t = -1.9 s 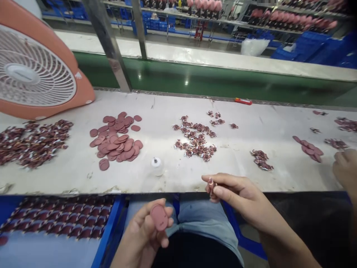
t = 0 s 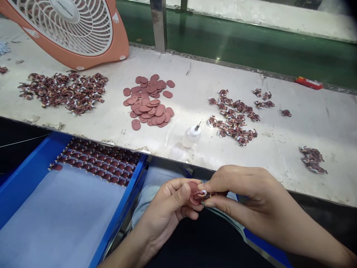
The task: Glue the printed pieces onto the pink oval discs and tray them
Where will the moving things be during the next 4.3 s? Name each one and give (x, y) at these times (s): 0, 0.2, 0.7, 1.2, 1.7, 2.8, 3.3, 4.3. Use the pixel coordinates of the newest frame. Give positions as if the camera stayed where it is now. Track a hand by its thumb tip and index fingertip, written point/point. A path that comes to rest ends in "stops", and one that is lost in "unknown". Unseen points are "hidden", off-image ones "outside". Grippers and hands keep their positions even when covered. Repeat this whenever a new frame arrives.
pink oval disc: (194, 194) (194, 193) (194, 194) (193, 197) (191, 193) (188, 190) (196, 215) (190, 189)
small maroon and white printed piece: (202, 196) (200, 194) (199, 198) (197, 204) (195, 198) (192, 197) (212, 237) (196, 199)
left hand: (190, 184)/(202, 187) (189, 182)/(200, 186) (190, 183)/(200, 186) (192, 190)/(200, 193) (187, 185)/(197, 187) (186, 184)/(195, 185) (203, 231)/(200, 199) (179, 183)/(200, 183)
right hand: (207, 199)/(200, 199) (206, 198)/(199, 199) (207, 201)/(202, 208) (206, 211)/(198, 214) (202, 206)/(195, 205) (200, 200)/(200, 208) (243, 229)/(228, 202) (201, 202)/(192, 194)

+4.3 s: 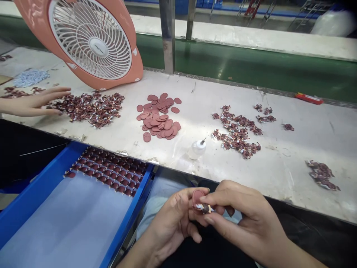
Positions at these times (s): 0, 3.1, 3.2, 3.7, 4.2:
pink oval disc: (198, 199) (77, 176) stops
small maroon and white printed piece: (204, 208) (74, 175) stops
translucent glue bottle: (196, 150) (196, 150) (196, 150) (211, 174) (211, 213)
pink oval disc: hidden hidden hidden (168, 178) (199, 179)
left hand: (188, 192)/(207, 194) (123, 158)/(115, 145) (135, 157)/(129, 141) (163, 177)/(160, 176) (200, 178)/(198, 175)
right hand: (208, 212)/(200, 203) (196, 163)/(213, 137) (196, 163)/(213, 137) (192, 178)/(200, 169) (206, 191)/(205, 194)

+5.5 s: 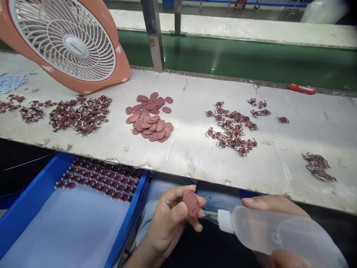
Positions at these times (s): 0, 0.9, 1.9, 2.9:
translucent glue bottle: (279, 232) (269, 230) (267, 233) (264, 226)
right hand: (282, 246)/(251, 203) (263, 244)/(243, 200) (265, 250)/(242, 202) (256, 241)/(242, 198)

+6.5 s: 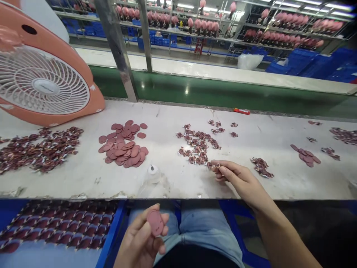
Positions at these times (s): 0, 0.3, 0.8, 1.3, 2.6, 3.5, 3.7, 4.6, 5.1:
pink oval disc: (155, 223) (166, 231) (162, 238) (162, 234) (161, 232) (159, 230) (158, 228) stops
small maroon and white printed piece: (215, 168) (190, 214) (167, 230) (166, 233) (161, 234) (159, 233) (157, 232) (159, 231) (159, 229)
left hand: (157, 217)/(159, 207) (161, 226)/(169, 215) (157, 232)/(169, 224) (157, 230)/(168, 221) (157, 226)/(165, 222) (156, 224)/(163, 222) (155, 224)/(163, 221) (157, 226)/(162, 222) (151, 227)/(158, 228)
right hand: (219, 168)/(211, 164) (192, 217)/(184, 211) (172, 235)/(160, 233) (173, 237)/(163, 235) (170, 234)/(169, 245) (168, 233)/(161, 240) (167, 231)/(160, 239) (167, 233)/(158, 237) (169, 239)/(154, 229)

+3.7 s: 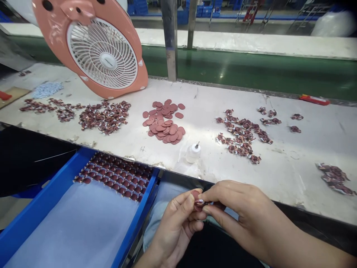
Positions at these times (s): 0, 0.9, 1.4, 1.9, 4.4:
pink oval disc: (197, 199) (197, 199) (195, 200) (196, 198) (84, 189)
small maroon and white printed piece: (200, 203) (201, 202) (197, 200) (198, 198) (85, 189)
left hand: (196, 195)/(200, 195) (197, 197)/(200, 196) (191, 196)/(196, 199) (191, 194)/(197, 195) (91, 186)/(86, 185)
right hand: (210, 205)/(203, 209) (210, 206)/(201, 207) (216, 212)/(204, 199) (209, 205)/(198, 195) unknown

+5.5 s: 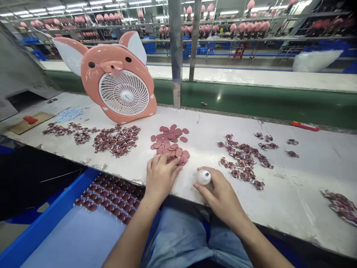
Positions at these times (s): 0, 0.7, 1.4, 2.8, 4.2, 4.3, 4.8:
translucent glue bottle: (204, 179) (228, 197) (247, 205) (302, 261) (287, 253) (287, 253) hidden
pink oval disc: hidden (208, 198) (208, 230) (215, 227) (211, 224) stops
left hand: (180, 167)/(181, 159) (206, 195)/(207, 199) (202, 214)/(210, 221) (215, 234)/(214, 215) (212, 230)/(210, 213) stops
right hand: (198, 183)/(198, 172) (212, 198)/(216, 187) (241, 207)/(243, 189) outside/(280, 235) (288, 258)/(271, 229) (285, 256)/(270, 229) unknown

